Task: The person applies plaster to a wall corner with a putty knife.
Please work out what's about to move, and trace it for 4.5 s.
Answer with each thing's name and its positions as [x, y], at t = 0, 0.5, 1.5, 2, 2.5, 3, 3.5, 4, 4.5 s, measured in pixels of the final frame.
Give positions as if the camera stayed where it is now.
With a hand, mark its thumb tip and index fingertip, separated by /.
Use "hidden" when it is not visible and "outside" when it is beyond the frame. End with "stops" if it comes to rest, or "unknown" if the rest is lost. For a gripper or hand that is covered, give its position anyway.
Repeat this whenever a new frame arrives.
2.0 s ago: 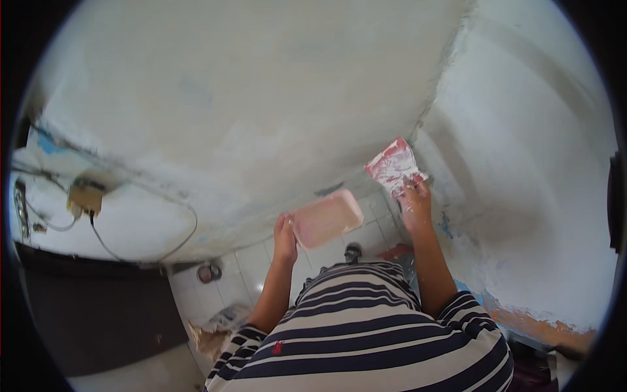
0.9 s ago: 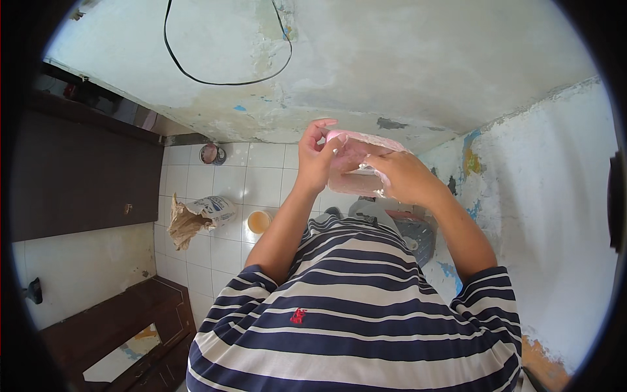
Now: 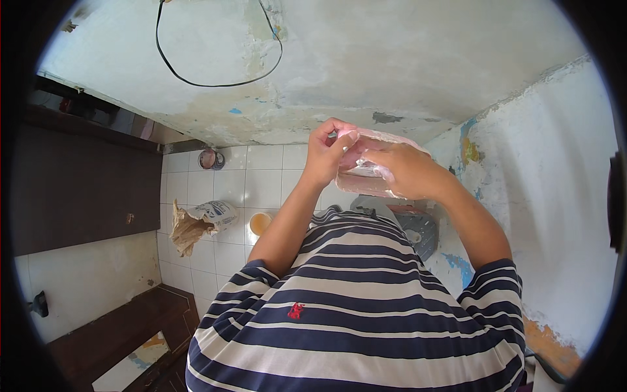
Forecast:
pink plastic tray: [377, 164] [376, 157] [371, 158] [371, 152] [370, 149] [365, 153] [371, 158] [369, 149] [379, 123]
plaster-covered red putty knife: [368, 170] [367, 161] [381, 170] [395, 150] [370, 137] [363, 168] [372, 167] [461, 120] [544, 85]
left hand: [354, 133]/[352, 130] [354, 130]/[352, 126] [348, 130]/[345, 132] [338, 119]/[337, 127] [336, 116]/[334, 122] [332, 123]/[331, 125] [343, 129]/[340, 135] [332, 124]/[339, 125] [350, 97]/[357, 101]
right hand: [383, 176]/[367, 161] [380, 169]/[362, 155] [394, 170]/[382, 159] [405, 156]/[394, 142] [389, 153]/[371, 139] [378, 172]/[360, 165] [384, 165]/[373, 155] [473, 138]/[474, 117] [539, 92]/[544, 87]

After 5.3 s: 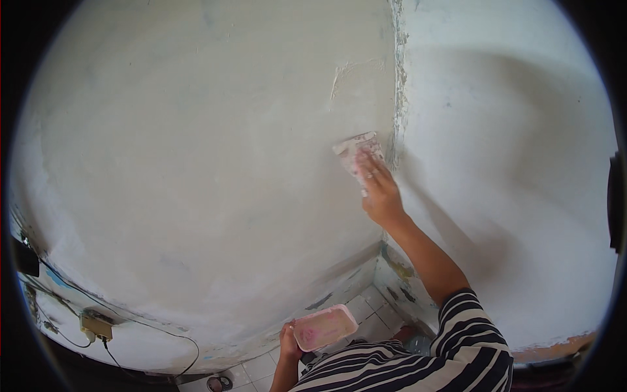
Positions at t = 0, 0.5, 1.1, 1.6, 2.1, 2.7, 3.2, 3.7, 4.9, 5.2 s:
plaster-covered red putty knife: [360, 156] [357, 173] [353, 171] [357, 165] [354, 124] [355, 119] [354, 71] [371, 47] [400, 86] [362, 178]
right hand: [369, 179]/[355, 155] [362, 190]/[353, 169] [360, 186]/[349, 168] [366, 192]/[350, 174] [355, 151]/[342, 130] [363, 149]/[348, 127] [364, 99]/[342, 74] [386, 74]/[367, 40] [403, 103]/[384, 73] [368, 199]/[354, 186]

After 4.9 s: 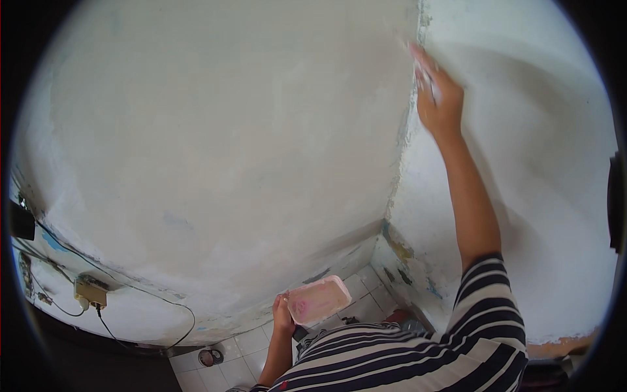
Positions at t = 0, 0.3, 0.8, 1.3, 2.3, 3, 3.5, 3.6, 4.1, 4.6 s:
plaster-covered red putty knife: [419, 65] [373, 151] [386, 52] [405, 26] [385, 161] [387, 151] [387, 79] [386, 141] [387, 79] [391, 91]
right hand: [420, 81]/[405, 50] [377, 173]/[365, 158] [395, 81]/[386, 50] [417, 58]/[411, 22] [392, 177]/[390, 154] [396, 169]/[394, 145] [394, 105]/[396, 76] [393, 164]/[392, 138] [393, 108]/[391, 78] [401, 120]/[397, 87]

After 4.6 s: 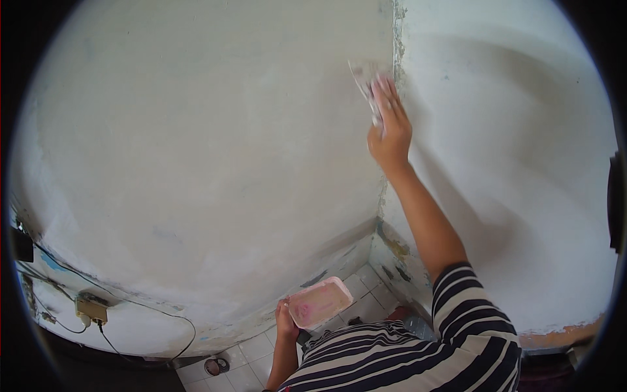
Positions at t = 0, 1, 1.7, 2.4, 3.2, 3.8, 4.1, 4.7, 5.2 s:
pink plastic tray: [320, 303] [317, 306] [316, 304] [317, 304] [316, 305] [321, 301] [320, 301] [309, 308] [283, 352]
plaster-covered red putty knife: [369, 88] [340, 191] [342, 193] [361, 161] [370, 182] [376, 170] [376, 229] [334, 280] [289, 357]
left hand: [287, 299]/[293, 300] [284, 305]/[292, 304] [280, 303]/[294, 297] [284, 301]/[294, 298] [285, 301]/[294, 298] [282, 298]/[297, 293] [288, 300]/[294, 298] [275, 305]/[277, 306] [255, 343]/[255, 340]
right hand: [382, 116]/[375, 84] [347, 211]/[339, 196] [353, 212]/[341, 200] [365, 178]/[358, 162] [377, 194]/[371, 178] [380, 184]/[375, 165] [381, 242]/[378, 233] [353, 282]/[347, 273] [298, 355]/[285, 354]

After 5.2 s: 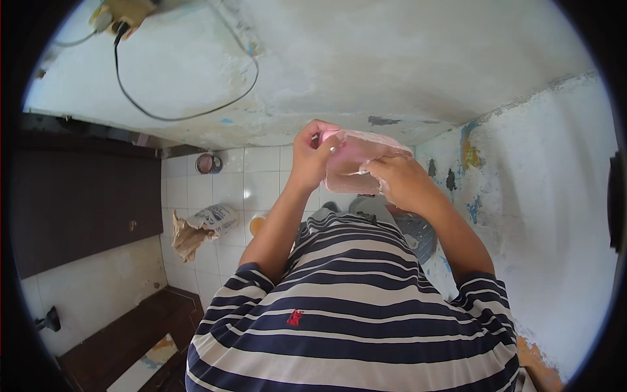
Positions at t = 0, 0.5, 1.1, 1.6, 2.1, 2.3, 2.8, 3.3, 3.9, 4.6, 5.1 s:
pink plastic tray: [364, 163] [342, 176] [343, 176] [354, 174] [377, 167] [379, 161] [386, 150] [386, 146] [393, 149] stops
plaster-covered red putty knife: [366, 173] [346, 185] [346, 179] [346, 186] [463, 133] [488, 128] [573, 79] [535, 101] [523, 101] [541, 90] [505, 84]
left hand: [340, 133]/[337, 131] [318, 147]/[316, 146] [319, 146]/[318, 145] [330, 143]/[326, 147] [343, 136]/[350, 138] [349, 128]/[354, 135] [359, 121]/[364, 127] [362, 114]/[367, 121] [370, 118]/[371, 126] [367, 121]/[369, 128] [366, 124]/[366, 132]
right hand: [379, 176]/[365, 166] [362, 188]/[349, 178] [362, 192]/[347, 170] [356, 182]/[349, 169] [479, 160]/[481, 137] [498, 149]/[501, 130] [562, 82]/[577, 77] [527, 106]/[543, 97] [516, 107]/[529, 99] [532, 94]/[548, 89] [499, 100]/[512, 88]

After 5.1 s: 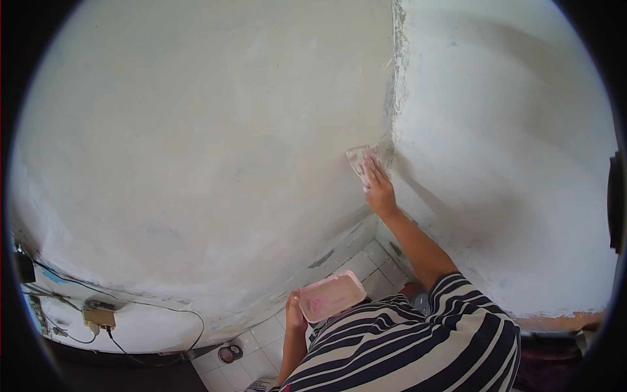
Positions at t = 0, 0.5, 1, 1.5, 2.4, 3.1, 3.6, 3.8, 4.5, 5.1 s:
plaster-covered red putty knife: [363, 163] [376, 141] [374, 88] [384, 84] [377, 162] [381, 168] [377, 115] [380, 169] [380, 161] [382, 173]
left hand: [297, 292]/[303, 296] [294, 290]/[304, 287] [293, 292]/[304, 286] [294, 292]/[302, 291] [298, 290]/[303, 293] [292, 293]/[302, 290] [294, 287]/[304, 284] stops
right hand: [373, 181]/[370, 161] [380, 159]/[371, 141] [383, 112]/[377, 87] [398, 119]/[393, 87] [388, 179]/[379, 158] [390, 187]/[386, 164] [384, 135]/[376, 113] [392, 183]/[381, 163] [395, 181]/[384, 163] [393, 189]/[382, 172]

